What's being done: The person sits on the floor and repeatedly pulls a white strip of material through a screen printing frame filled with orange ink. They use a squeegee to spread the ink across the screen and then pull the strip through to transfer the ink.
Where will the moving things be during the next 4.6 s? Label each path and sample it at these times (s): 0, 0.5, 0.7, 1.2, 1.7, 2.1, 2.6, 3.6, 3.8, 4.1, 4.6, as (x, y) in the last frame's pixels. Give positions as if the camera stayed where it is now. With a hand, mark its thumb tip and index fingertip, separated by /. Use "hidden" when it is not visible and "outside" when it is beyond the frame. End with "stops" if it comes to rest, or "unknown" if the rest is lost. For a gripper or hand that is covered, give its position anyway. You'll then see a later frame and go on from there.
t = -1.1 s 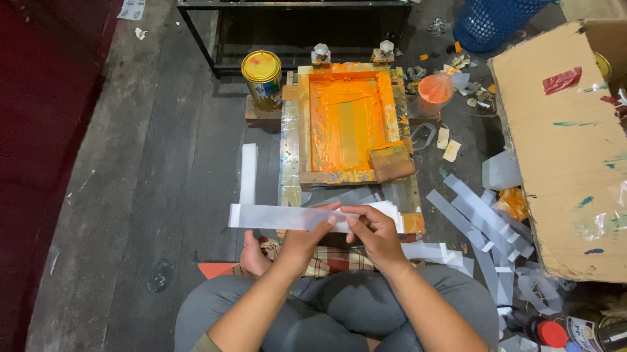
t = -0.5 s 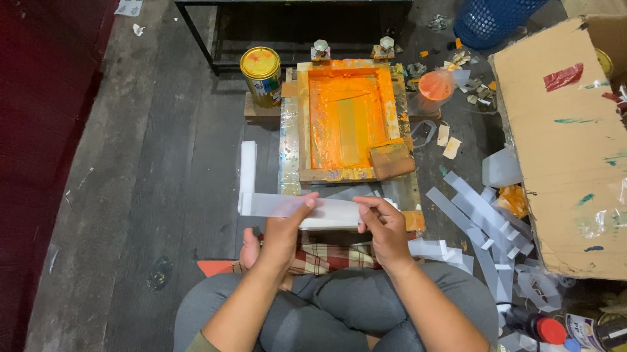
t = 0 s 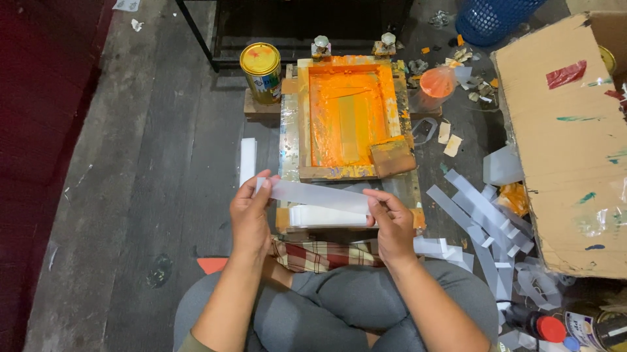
translucent white strip: (315, 195) (323, 193) (326, 191) (328, 188) (339, 192) (340, 191) (335, 189) (368, 214) (375, 215) (374, 216) (342, 209)
left hand: (269, 182)/(267, 171) (273, 186)/(273, 177) (272, 188)/(273, 182) (272, 190)/(276, 188) (273, 196)/(280, 184) (286, 196)/(281, 183) (288, 188)/(276, 189) (319, 218)/(309, 200) (326, 223)/(319, 204) (323, 218)/(315, 202) (295, 201)/(285, 192)
right hand: (372, 199)/(368, 190) (371, 198)/(374, 185) (374, 197)/(378, 187) (381, 196)/(379, 196) (402, 204)/(398, 204) (395, 203)/(402, 197) (378, 194)/(396, 175) (330, 222)/(323, 218) (335, 221)/(325, 214) (345, 216)/(337, 206) (358, 208)/(353, 192)

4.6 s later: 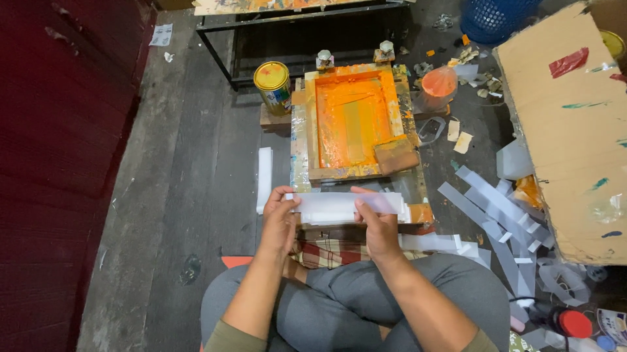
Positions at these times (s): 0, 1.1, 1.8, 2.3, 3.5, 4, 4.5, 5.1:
translucent white strip: (344, 203) (323, 196) (318, 191) (305, 198) (290, 211) (303, 207) (319, 199) (342, 190)
left hand: (301, 198)/(292, 191) (279, 192)/(272, 188) (291, 193)/(299, 189) (334, 208)/(344, 197) (331, 201)/(332, 217) (329, 195)/(324, 193) (320, 193)/(316, 192) (307, 195)/(316, 188)
right hand: (358, 202)/(354, 188) (373, 197)/(365, 184) (370, 200)/(362, 187) (355, 209)/(345, 196) (337, 216)/(329, 198) (352, 206)/(344, 185) (368, 194)/(363, 171) (391, 182)/(389, 161)

